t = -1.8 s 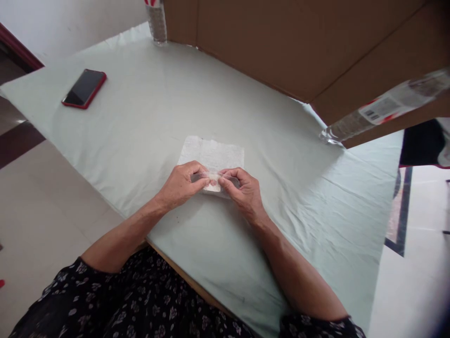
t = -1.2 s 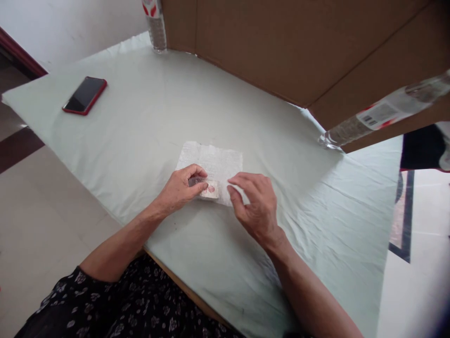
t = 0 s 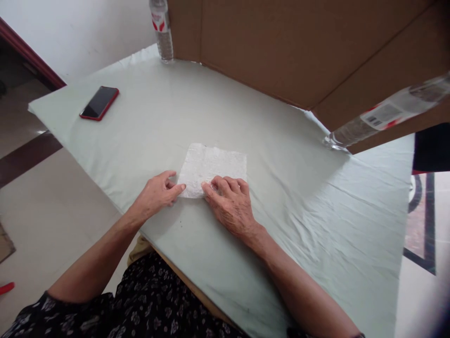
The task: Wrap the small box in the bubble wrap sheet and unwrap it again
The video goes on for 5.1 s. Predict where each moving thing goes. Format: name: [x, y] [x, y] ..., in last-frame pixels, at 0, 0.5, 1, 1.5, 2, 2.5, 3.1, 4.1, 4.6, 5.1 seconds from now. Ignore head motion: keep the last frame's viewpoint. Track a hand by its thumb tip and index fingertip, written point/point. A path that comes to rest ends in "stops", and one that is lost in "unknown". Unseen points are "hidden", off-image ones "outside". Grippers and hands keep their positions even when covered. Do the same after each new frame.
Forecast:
bubble wrap sheet: [212, 172] [215, 171] [216, 171] [225, 173] [226, 174] [226, 177] [228, 176] [223, 175] [218, 174] [214, 172]
left hand: [186, 185]/[177, 174] [198, 184]/[194, 182] [200, 183]/[198, 181] [209, 182]/[204, 183] [209, 189]/[214, 187] [209, 191]/[217, 185] [214, 192]/[217, 183] [214, 193]/[216, 187] [215, 194]/[216, 187] [214, 192]/[217, 174]
right hand: [213, 192]/[203, 187] [211, 191]/[204, 187] [212, 191]/[204, 187] [210, 199]/[207, 189] [230, 193]/[226, 186] [239, 193]/[252, 176] [239, 194]/[251, 182] [232, 188]/[239, 194] [222, 185]/[232, 167] [222, 194]/[215, 171]

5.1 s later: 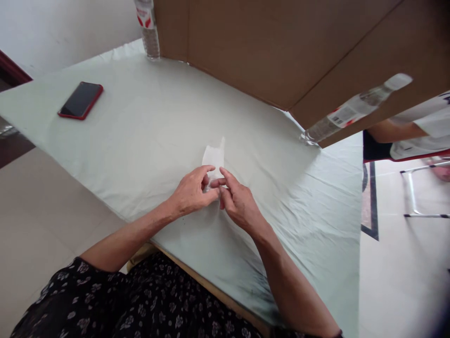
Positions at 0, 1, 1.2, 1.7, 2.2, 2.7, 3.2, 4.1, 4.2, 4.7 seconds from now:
bubble wrap sheet: [214, 169] [214, 171] [212, 170] [215, 170] [214, 170] [214, 169] [217, 171] [214, 195] [214, 195] [214, 186]
left hand: [215, 188]/[216, 171] [214, 185]/[216, 179] [215, 184]/[218, 178] [214, 184]/[216, 181] [216, 185]/[222, 177] [215, 185]/[221, 178] [214, 184]/[219, 177] [208, 191]/[210, 184] [204, 194]/[212, 185] [212, 186]/[213, 178]
right hand: [222, 189]/[214, 168] [228, 176]/[225, 162] [222, 177]/[216, 164] [220, 166]/[223, 162] [212, 163]/[220, 165] [211, 160]/[215, 163] [213, 158]/[213, 157] [215, 201]/[209, 186] [215, 201]/[208, 186] [216, 181]/[212, 180]

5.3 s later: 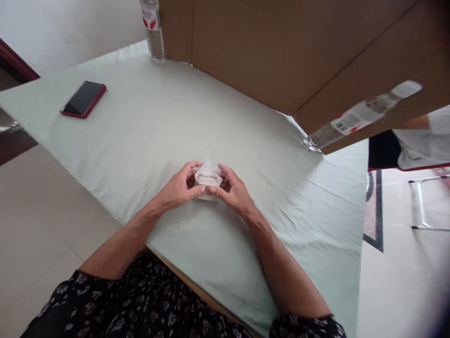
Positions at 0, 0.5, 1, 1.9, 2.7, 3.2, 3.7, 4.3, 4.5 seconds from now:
left hand: [207, 188]/[203, 166] [206, 191]/[206, 174] [208, 191]/[208, 180] [210, 191]/[207, 182] [210, 192]/[207, 163] [210, 186]/[205, 163] [203, 182]/[205, 168] stops
right hand: [209, 187]/[216, 165] [210, 187]/[210, 174] [207, 187]/[204, 182] [214, 171]/[216, 177] [217, 176]/[213, 167] [210, 166]/[212, 161] [207, 178]/[205, 172] [210, 185]/[205, 182] [205, 196]/[210, 168]

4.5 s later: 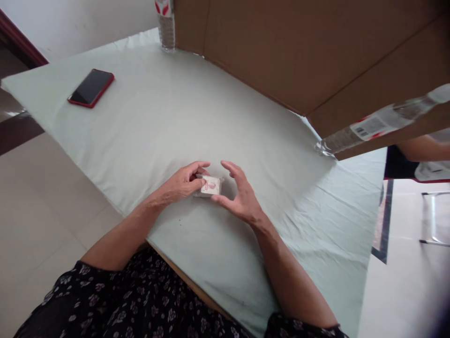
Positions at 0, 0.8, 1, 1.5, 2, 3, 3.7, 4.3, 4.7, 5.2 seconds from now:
small cream box with red logo: [210, 186] [218, 180] [218, 180] [218, 180] [218, 180] [217, 178] [224, 185] [227, 200] [217, 206] [221, 197]
bubble wrap sheet: [210, 186] [218, 180] [218, 180] [218, 180] [218, 180] [218, 178] [224, 180] [234, 188] [224, 188] [226, 180]
left hand: [206, 181]/[211, 166] [208, 183]/[207, 156] [208, 188]/[211, 156] [208, 189]/[214, 157] [209, 191]/[219, 171] [208, 189]/[215, 156] [212, 193]/[220, 156] [219, 193]/[220, 186] [212, 184]/[218, 169] [208, 176]/[212, 163]
right hand: [210, 196]/[217, 167] [216, 194]/[231, 160] [216, 191]/[228, 162] [216, 191]/[225, 164] [216, 190]/[219, 170] [223, 180]/[221, 172] [233, 164]/[228, 166] [256, 148]/[251, 153] [234, 173]/[224, 171] [243, 172]/[246, 184]

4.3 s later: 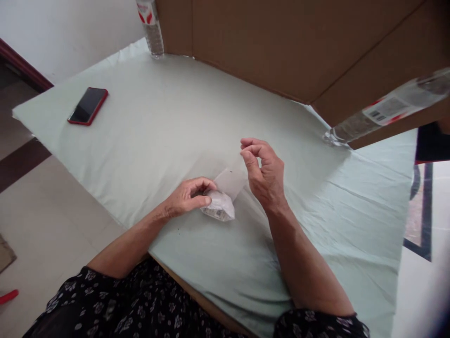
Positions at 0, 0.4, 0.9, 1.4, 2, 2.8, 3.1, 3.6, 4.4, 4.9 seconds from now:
small cream box with red logo: [219, 207] [211, 214] [215, 203] [211, 199] [211, 199] [211, 199] [228, 194] [280, 204] [281, 201] [281, 201]
bubble wrap sheet: [223, 195] [213, 195] [217, 185] [220, 184] [211, 184] [212, 203] [209, 193] stops
left hand: [211, 200]/[213, 192] [203, 191]/[211, 174] [199, 183]/[204, 168] [204, 188]/[201, 187] [177, 179]/[185, 167] [198, 211]/[200, 185] [207, 221]/[204, 183] [209, 205]/[208, 176] [193, 201]/[188, 173] [169, 202]/[163, 178]
right hand: [245, 150]/[241, 155] [224, 179]/[215, 176] [237, 175]/[242, 187] [229, 182]/[216, 180] [220, 190]/[219, 188] [220, 223]/[219, 203] [230, 203]/[229, 183] [261, 205]/[268, 184] [212, 208]/[218, 180] [216, 206]/[220, 180]

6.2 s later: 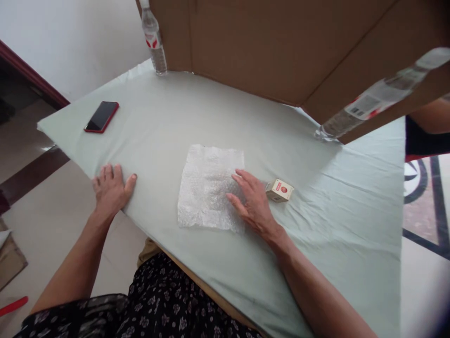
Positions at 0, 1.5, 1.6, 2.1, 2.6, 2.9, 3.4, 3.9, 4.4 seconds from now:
small cream box with red logo: [280, 191] [214, 183] [214, 182] [213, 184] [213, 183] [213, 183] [214, 182] [215, 187] [209, 186]
bubble wrap sheet: [212, 188] [212, 188] [212, 188] [212, 188] [212, 182] [210, 175] [212, 169] stops
left hand: [135, 175]/[123, 164] [212, 208]/[207, 166] [211, 208]/[207, 167] [211, 207]/[209, 168] [202, 204]/[206, 177] [205, 203]/[208, 194] [212, 180]/[208, 180] [210, 183]/[209, 176] [205, 182]/[204, 172]
right hand: [230, 192]/[231, 173] [215, 191]/[211, 172] [215, 191]/[211, 172] [215, 192]/[212, 171] [222, 217]/[216, 215] [225, 197]/[222, 200] [221, 178]/[223, 180] [228, 175]/[226, 176] [214, 189]/[208, 191]

